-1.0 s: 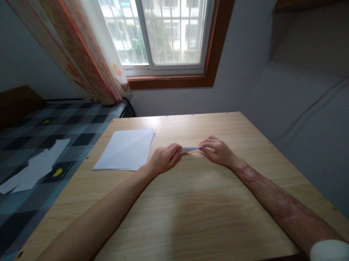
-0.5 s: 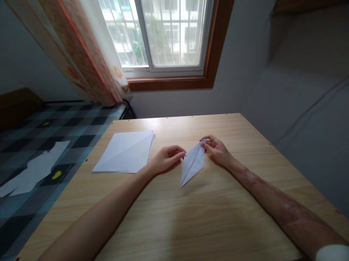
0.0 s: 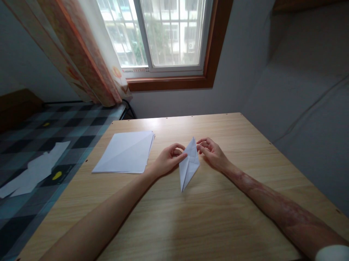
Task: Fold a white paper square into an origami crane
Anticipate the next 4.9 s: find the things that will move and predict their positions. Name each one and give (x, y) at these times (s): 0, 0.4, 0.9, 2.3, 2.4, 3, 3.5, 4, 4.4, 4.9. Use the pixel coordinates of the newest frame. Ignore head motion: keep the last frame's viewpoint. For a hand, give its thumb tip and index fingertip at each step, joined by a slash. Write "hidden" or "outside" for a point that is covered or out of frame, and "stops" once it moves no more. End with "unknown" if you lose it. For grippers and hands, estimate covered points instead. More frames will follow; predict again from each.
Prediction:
left hand: (189, 156)/(186, 153) (188, 152)/(186, 151) (189, 152)/(186, 152) (186, 149)/(186, 158) (187, 151)/(186, 159) (184, 149)/(182, 152) (188, 153)/(184, 145) (189, 154)/(185, 156) (185, 148)/(183, 156) (184, 149)/(186, 149)
right hand: (197, 146)/(197, 145) (193, 152)/(192, 154) (192, 153)/(191, 155) (190, 154)/(190, 155) (189, 155)/(191, 157) (184, 160)/(187, 152) (184, 164)/(185, 158) (185, 161)/(184, 158) (187, 161)/(183, 158) (186, 164)/(180, 165)

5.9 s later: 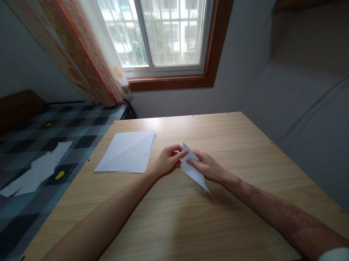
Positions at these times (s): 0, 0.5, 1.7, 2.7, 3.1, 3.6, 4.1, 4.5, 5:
folded white origami paper: (193, 167) (193, 161) (192, 166) (192, 166) (194, 163) (192, 164) (185, 153) (185, 154) (187, 163)
left hand: (189, 152)/(183, 158) (190, 152)/(184, 159) (192, 159)/(181, 165) (192, 159)/(180, 165) (193, 161)/(183, 166) (193, 162)/(189, 167) (188, 152)/(188, 153) (189, 152)/(187, 154) (193, 163)/(189, 165)
right hand: (187, 161)/(184, 160) (188, 157)/(188, 156) (191, 152)/(191, 157) (191, 152)/(191, 156) (194, 149)/(195, 153) (194, 149)/(194, 151) (191, 152)/(192, 157) (190, 154)/(192, 156) (192, 149)/(193, 153)

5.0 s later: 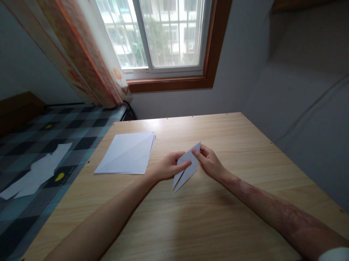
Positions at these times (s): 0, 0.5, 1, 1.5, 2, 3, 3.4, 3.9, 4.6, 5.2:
folded white origami paper: (187, 164) (188, 162) (189, 161) (194, 154) (194, 153) (195, 150) (195, 148) (193, 146) (192, 155) (193, 155)
left hand: (193, 164)/(189, 166) (193, 162)/(188, 165) (190, 154)/(183, 164) (192, 160)/(190, 164) (191, 156)/(193, 165) (190, 157)/(189, 160) (187, 151)/(186, 155) (179, 151)/(183, 150) (186, 159)/(189, 159) (191, 165)/(194, 162)
right hand: (192, 150)/(192, 154) (195, 149)/(196, 153) (196, 147)/(196, 150) (202, 143)/(201, 145) (203, 142)/(202, 144) (208, 139)/(208, 147) (209, 139)/(208, 146) (205, 144)/(205, 144) (198, 154)/(197, 154) (199, 155)/(195, 153)

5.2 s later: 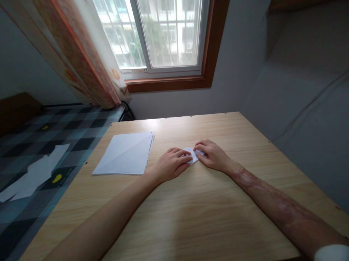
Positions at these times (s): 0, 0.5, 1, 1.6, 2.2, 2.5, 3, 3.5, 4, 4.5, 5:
folded white origami paper: (191, 155) (188, 153) (188, 155) (188, 159) (189, 159) (189, 159) (189, 155) (188, 155) (191, 157) (196, 161) (198, 161)
left hand: (190, 164)/(193, 161) (184, 160)/(186, 160) (184, 160)/(185, 158) (188, 165)/(188, 158) (189, 174)/(192, 157) (189, 177)/(190, 158) (180, 168)/(176, 164) (176, 163)/(176, 158) (178, 161)/(176, 161) (184, 160)/(180, 159) (182, 159)/(182, 155)
right hand: (197, 155)/(194, 153) (196, 159)/(194, 160) (196, 159)/(191, 155) (197, 158)/(191, 155) (196, 156)/(188, 148) (196, 156)/(189, 148) (197, 155)/(195, 147) (196, 158)/(191, 148) (193, 158)/(189, 148) (191, 157)/(192, 156) (194, 154)/(195, 155)

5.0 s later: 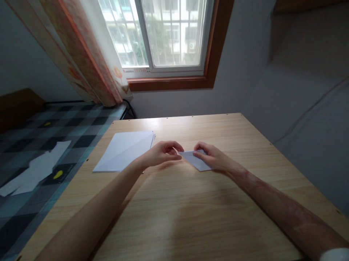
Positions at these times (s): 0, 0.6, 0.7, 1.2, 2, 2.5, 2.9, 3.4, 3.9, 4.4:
folded white origami paper: (198, 161) (201, 161) (199, 160) (196, 162) (196, 164) (197, 166) (195, 161) (196, 158) (194, 162) (195, 168)
left hand: (182, 158)/(182, 154) (184, 152)/(182, 150) (188, 154)/(186, 152) (190, 155)/(187, 159) (192, 161)/(189, 162) (192, 161)/(187, 165) (191, 156)/(186, 160) (193, 160)/(189, 161) (191, 159)/(185, 162) (186, 150)/(183, 154)
right hand: (194, 154)/(195, 155) (193, 153)/(192, 150) (193, 151)/(192, 148) (191, 153)/(189, 152) (190, 155)/(190, 156) (191, 153)/(190, 155) (190, 155)/(190, 152) (192, 152)/(193, 149) (190, 156)/(189, 154) (189, 161)/(187, 153)

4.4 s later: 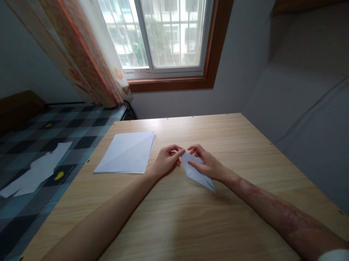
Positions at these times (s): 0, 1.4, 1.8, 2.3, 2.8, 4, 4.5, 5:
folded white origami paper: (196, 168) (194, 167) (193, 167) (193, 164) (193, 162) (190, 160) stops
right hand: (190, 162)/(188, 154) (188, 163)/(188, 158) (188, 164)/(187, 158) (189, 162)/(189, 157) (189, 163)/(190, 157) (189, 158)/(189, 159) (192, 154)/(191, 159) (192, 155)/(191, 147)

